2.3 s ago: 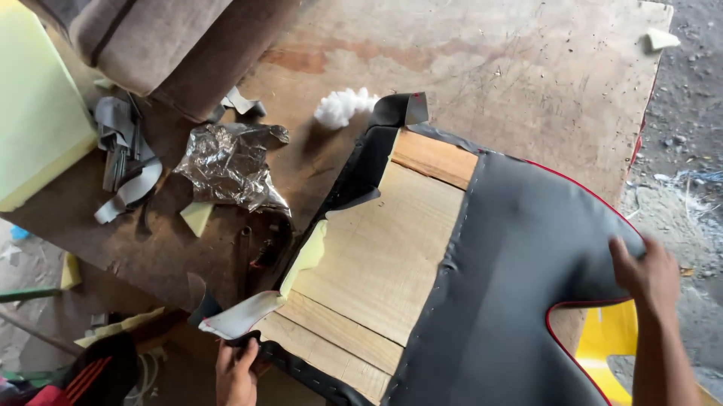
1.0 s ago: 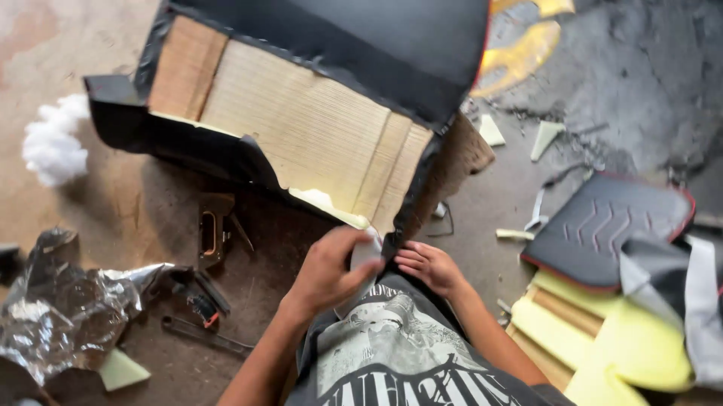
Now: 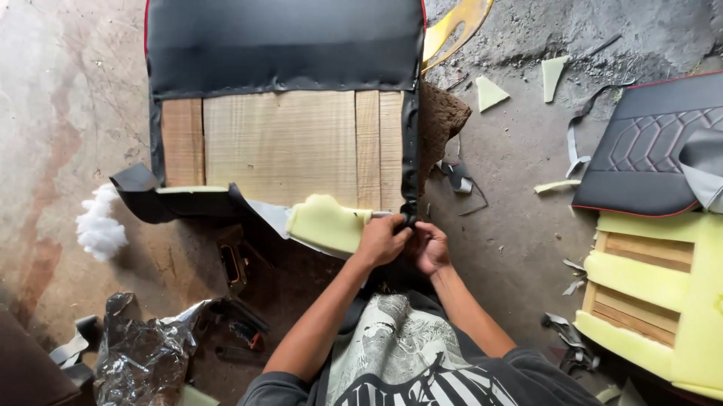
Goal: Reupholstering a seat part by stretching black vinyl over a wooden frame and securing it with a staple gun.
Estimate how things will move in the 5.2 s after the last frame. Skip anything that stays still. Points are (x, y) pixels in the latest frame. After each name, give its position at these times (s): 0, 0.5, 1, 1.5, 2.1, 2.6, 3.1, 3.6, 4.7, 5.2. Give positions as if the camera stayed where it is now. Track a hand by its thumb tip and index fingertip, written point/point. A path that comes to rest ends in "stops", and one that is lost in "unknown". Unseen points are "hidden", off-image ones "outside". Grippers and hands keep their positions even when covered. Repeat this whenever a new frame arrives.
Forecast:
black vinyl seat part with wooden frame and red piping: (282, 90) (294, 92) (308, 86) (296, 93) (302, 89) (302, 89) (305, 82) (298, 87) (288, 90) (296, 85)
metal staple gun with orange handle: (233, 259) (233, 259) (233, 259) (233, 259) (233, 259) (233, 259) (233, 259) (233, 259) (241, 244) (371, 260)
left hand: (412, 230)/(405, 231) (418, 228)/(427, 206) (462, 238)/(466, 226) (427, 234)/(428, 225) (426, 227)/(424, 221) (429, 207)/(424, 200) (425, 199)/(409, 189) (434, 192)/(414, 187) (265, 253)/(233, 251) (383, 268)/(374, 268)
right hand: (415, 223)/(410, 214) (428, 205)/(417, 206) (426, 210)/(429, 209) (419, 228)/(421, 222) (437, 200)/(429, 215) (434, 201)/(435, 212) (426, 204)/(432, 176) (412, 217)/(431, 190) (412, 204)/(435, 184) (407, 198)/(427, 185)

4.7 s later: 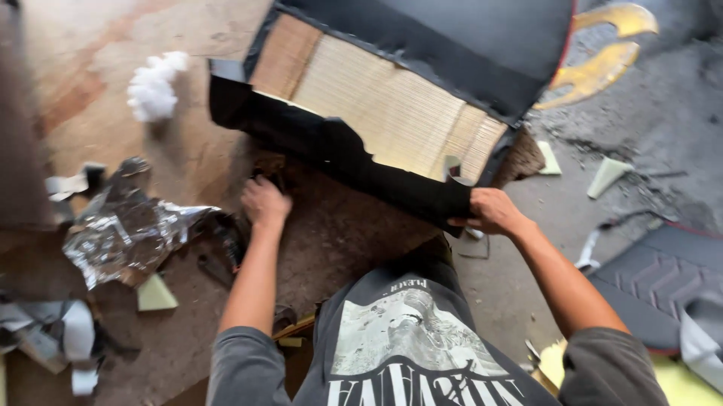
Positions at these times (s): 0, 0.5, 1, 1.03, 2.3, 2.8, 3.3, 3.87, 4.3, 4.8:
black vinyl seat part with wooden frame and red piping: (398, 59) (408, 57) (420, 52) (419, 50) (417, 52) (420, 56) (416, 53) (413, 56) (418, 59) (395, 50)
metal staple gun with orange handle: (269, 176) (389, 251) (452, 233) (452, 231) (467, 236) (469, 243) (467, 240) (471, 237) (421, 266) (291, 239)
left hand: (287, 195)/(259, 178) (393, 266)/(383, 261) (460, 240)/(446, 250) (462, 241)/(445, 249) (453, 245)/(443, 248) (473, 257)/(454, 265) (474, 255)/(454, 260) (470, 249)/(455, 255) (430, 272)/(417, 280) (285, 221)/(270, 221)
right hand: (450, 223)/(481, 216) (449, 215)/(474, 213) (460, 212)/(479, 206) (461, 211)/(480, 205) (463, 208)/(483, 204) (461, 210)/(479, 205) (460, 211)/(479, 207) (462, 207)/(483, 207) (461, 212)/(479, 207) (459, 223)/(457, 222)

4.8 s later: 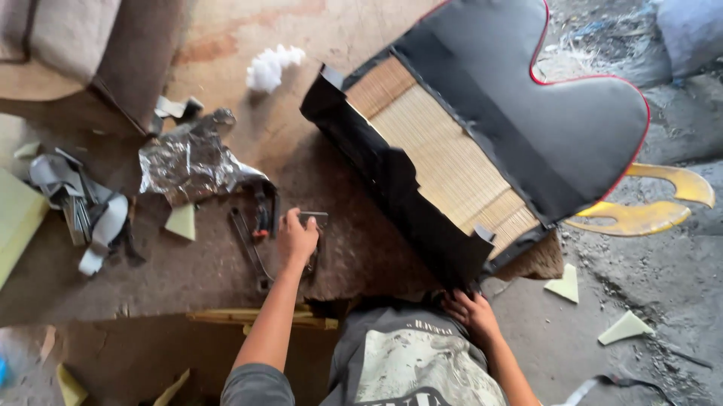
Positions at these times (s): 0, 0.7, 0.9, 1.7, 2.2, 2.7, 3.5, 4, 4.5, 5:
black vinyl seat part with wooden frame and red piping: (465, 126) (469, 139) (469, 138) (466, 167) (464, 147) (443, 153) (451, 167) (453, 163) (444, 163) (440, 166)
left hand: (312, 218)/(299, 212) (310, 82)/(316, 104) (318, 95)/(314, 115) (303, 259)/(313, 276) (322, 261)/(317, 251) (322, 249)/(316, 239) (339, 247)/(338, 247) (331, 254)/(329, 253) (330, 251)/(327, 245) (327, 242)/(327, 233)
right hand: (457, 292)/(456, 291) (612, 224)/(577, 213) (609, 191)/(579, 188) (542, 67)/(571, 46) (399, 45)/(403, 25) (351, 234)/(342, 175) (322, 239)/(345, 248) (335, 247)/(354, 249) (343, 233)/(349, 237) (337, 244)/(331, 227)

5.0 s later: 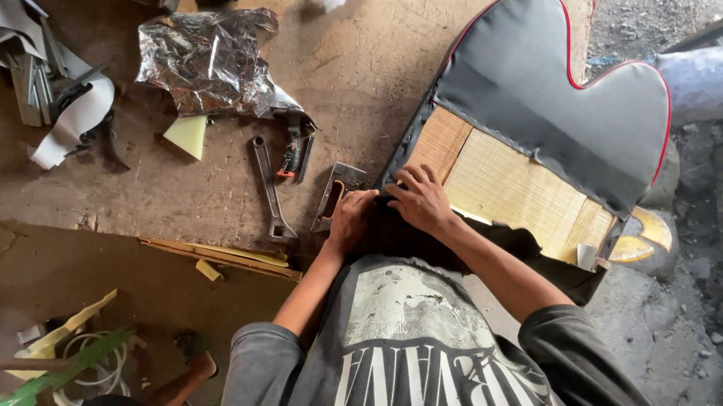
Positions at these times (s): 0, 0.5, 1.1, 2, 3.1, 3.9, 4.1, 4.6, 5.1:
black vinyl seat part with wooden frame and red piping: (535, 158) (535, 152) (532, 140) (538, 141) (538, 152) (541, 152) (539, 154) (546, 153) (530, 149)
metal staple gun with orange handle: (337, 196) (337, 196) (337, 196) (337, 198) (367, 213) (380, 230) (382, 225) (342, 196) (340, 196)
left hand: (375, 202)/(377, 192) (380, 198)/(379, 194) (381, 186)/(374, 192) (345, 217)/(340, 214) (378, 208)/(364, 217) (403, 229)/(378, 234) (403, 224)/(385, 234) (352, 200)/(337, 196) (212, 152)/(204, 152)
right hand: (388, 207)/(388, 188) (386, 197)/(400, 185) (383, 179)/(395, 183) (385, 172)/(396, 178) (389, 173)/(396, 180) (389, 169)/(395, 177) (389, 170)/(396, 179) (392, 179)/(403, 178) (384, 205)/(402, 191)

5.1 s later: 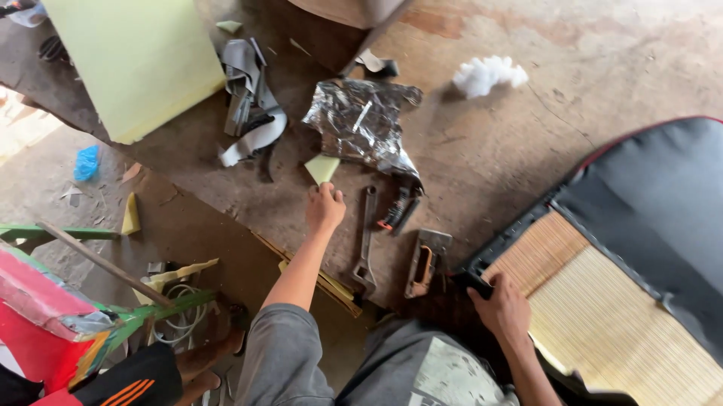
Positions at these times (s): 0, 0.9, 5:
black vinyl seat part with wooden frame and red piping: (661, 301) (665, 302) (646, 286)
left hand: (337, 192)/(330, 190) (380, 283)/(377, 276) (172, 246)/(182, 225)
right hand: (468, 291)/(492, 285) (508, 292)/(520, 281) (223, 339)/(221, 343)

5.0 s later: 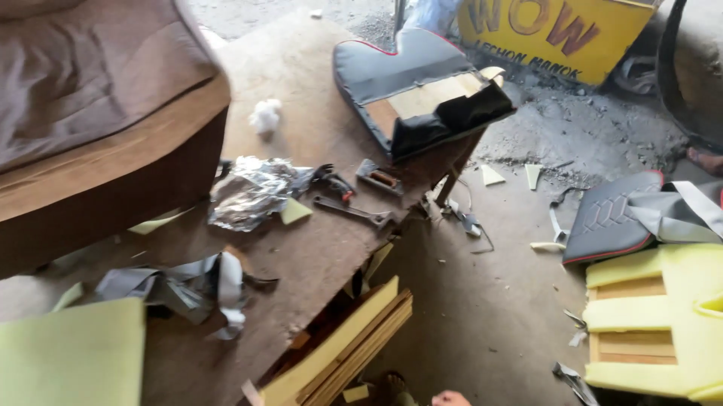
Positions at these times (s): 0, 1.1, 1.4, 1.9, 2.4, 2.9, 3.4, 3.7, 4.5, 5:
black vinyl seat part with wooden frame and red piping: (420, 86) (420, 86) (413, 82) (413, 87) (413, 88) (416, 89) (415, 86) (416, 81) (419, 76) (427, 69)
scissors with dark loop handles: hidden (363, 149) (362, 152) (373, 141) (375, 144) (384, 148) (396, 139) (405, 138) (421, 137) (435, 130)
left hand: (329, 378)/(308, 362) (365, 170)/(365, 143) (365, 162)/(367, 151) (377, 148)/(378, 139) (381, 150)/(380, 143) (389, 152)/(387, 145) (405, 145)/(404, 140) (410, 139)/(409, 140) (435, 137)/(430, 140) (443, 129)/(443, 132)
right hand: (433, 384)/(438, 390) (501, 130)/(504, 125) (432, 115)/(433, 91) (413, 134)/(408, 130) (415, 129)/(408, 131) (418, 125)/(415, 125) (428, 120)/(426, 125) (438, 112)/(434, 112) (463, 106)/(457, 104) (483, 102)/(477, 99)

